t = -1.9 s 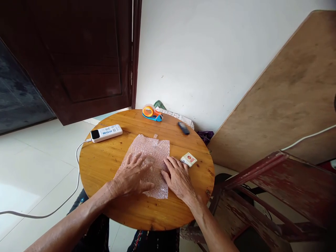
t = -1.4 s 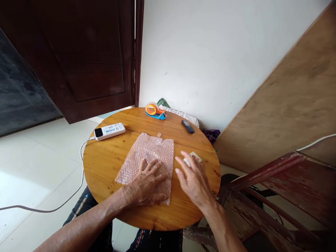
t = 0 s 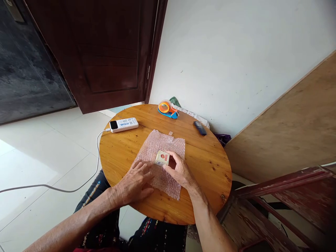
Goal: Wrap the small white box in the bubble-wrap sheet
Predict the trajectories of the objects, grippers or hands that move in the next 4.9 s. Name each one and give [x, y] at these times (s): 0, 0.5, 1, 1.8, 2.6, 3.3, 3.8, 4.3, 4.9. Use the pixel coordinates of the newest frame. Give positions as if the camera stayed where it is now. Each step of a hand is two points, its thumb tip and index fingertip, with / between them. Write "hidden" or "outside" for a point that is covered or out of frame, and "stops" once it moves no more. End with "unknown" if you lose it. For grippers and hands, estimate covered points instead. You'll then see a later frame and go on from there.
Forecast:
pink bubble-wrap sheet: [160, 162] [160, 162] [161, 163] [167, 151] [167, 153] [164, 149] [162, 149] [170, 148] [173, 155]
left hand: [151, 187]/[156, 178] [146, 178]/[148, 182] [143, 179]/[149, 180] [158, 149]/[162, 145] [163, 156]/[161, 157] [148, 149]/[152, 143] [145, 153]/[144, 152] [161, 159]/[164, 160] [164, 159]/[165, 160]
right hand: [165, 165]/[164, 152] [165, 164]/[164, 152] [166, 164]/[165, 152] [171, 156]/[170, 157] [174, 159]/[172, 156] [163, 166]/[159, 160] [163, 163]/[159, 158] [161, 162]/[162, 155] [180, 164]/[186, 154]

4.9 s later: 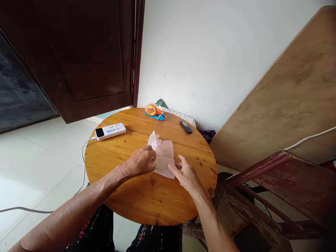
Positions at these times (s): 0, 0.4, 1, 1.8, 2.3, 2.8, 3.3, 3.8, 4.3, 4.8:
pink bubble-wrap sheet: [162, 156] [161, 156] [159, 151] [153, 151] [154, 155] [154, 152] [155, 162] [157, 168] [154, 159] [154, 160]
left hand: [153, 161]/[155, 161] [155, 163]/[157, 161] [156, 163]/[158, 157] [154, 166]/[154, 153] [154, 168]/[156, 158] [152, 169]/[160, 162] [150, 167]/[147, 152] [149, 170]/[155, 161] [151, 166]/[153, 157] [154, 163]/[153, 143]
right hand: [169, 164]/[174, 153] [166, 159]/[168, 150] [161, 159]/[159, 152] [159, 171]/[154, 150] [166, 152]/[166, 148] [154, 145]/[156, 144] [159, 163]/[157, 164] [161, 167]/[157, 165] [156, 152]/[157, 156] [157, 154]/[153, 154]

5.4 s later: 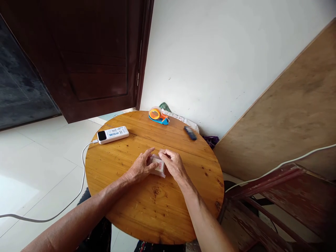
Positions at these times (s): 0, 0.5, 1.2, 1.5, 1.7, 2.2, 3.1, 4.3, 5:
left hand: [157, 164]/[155, 148] [156, 163]/[154, 149] [157, 163]/[155, 149] [157, 163]/[155, 149] [157, 163]/[155, 149] [157, 163]/[155, 148] [156, 167]/[155, 148] [156, 176]/[155, 147] [154, 166]/[157, 152]
right hand: [160, 153]/[160, 158] [162, 166]/[155, 163] [156, 207]/[149, 205] unknown

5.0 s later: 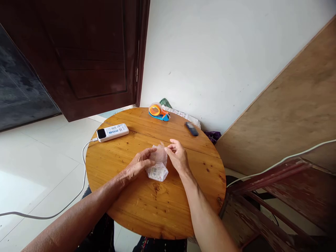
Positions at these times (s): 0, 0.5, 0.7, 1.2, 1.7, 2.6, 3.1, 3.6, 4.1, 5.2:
small white box with red logo: hidden hidden [161, 173] [161, 173] [161, 173] [161, 173] [161, 173] [159, 172] [178, 169] [198, 166]
pink bubble-wrap sheet: [158, 165] [158, 168] [160, 163] [163, 164] [160, 158] [163, 162] [155, 170] stops
left hand: [154, 163]/[158, 149] [149, 157]/[156, 146] [149, 154]/[153, 141] [159, 156]/[151, 147] [142, 142]/[140, 141] [153, 170]/[156, 159] [146, 219]/[142, 220] [154, 179]/[154, 153] [154, 171]/[154, 157] [160, 204]/[162, 183]
right hand: [167, 146]/[170, 141] [168, 146]/[170, 153] [174, 144]/[174, 151] [171, 144]/[167, 146] [176, 142]/[177, 149] [170, 152]/[166, 151] [164, 163]/[164, 162] [164, 177]/[158, 164] [180, 174]/[179, 164] [165, 161]/[163, 153]

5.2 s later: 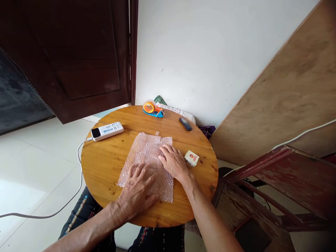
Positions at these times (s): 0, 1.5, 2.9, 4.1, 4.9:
small white box with red logo: [192, 158] [151, 160] [151, 160] [154, 161] hidden
pink bubble-wrap sheet: [150, 165] [150, 165] [150, 166] [154, 154] [149, 151]
left hand: [156, 197]/[157, 177] [153, 198]/[156, 179] [137, 183]/[139, 186] [150, 157]/[154, 153] [140, 148]/[140, 144]
right hand: [160, 156]/[158, 149] [156, 167]/[152, 154] [155, 166]/[153, 152] [162, 158]/[165, 161] [152, 166]/[147, 161]

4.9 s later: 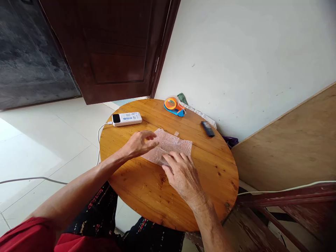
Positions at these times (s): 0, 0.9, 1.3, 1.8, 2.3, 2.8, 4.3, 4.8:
pink bubble-wrap sheet: [167, 148] [174, 147] [177, 155] [176, 156] [172, 148] [171, 150] [166, 168] [168, 163]
left hand: [157, 143]/[157, 139] [163, 152]/[162, 151] [163, 158]/[167, 158] [166, 160]/[169, 156] [168, 158]/[167, 160] [166, 163]/[171, 150] [162, 168]/[170, 158] [167, 164]/[164, 161]
right hand: [165, 165]/[161, 158] [162, 160]/[164, 147] [191, 167]/[193, 159] [182, 163]/[192, 154] [173, 154]/[174, 146] [174, 164]/[168, 146] [171, 173]/[166, 163] [171, 158]/[169, 163]

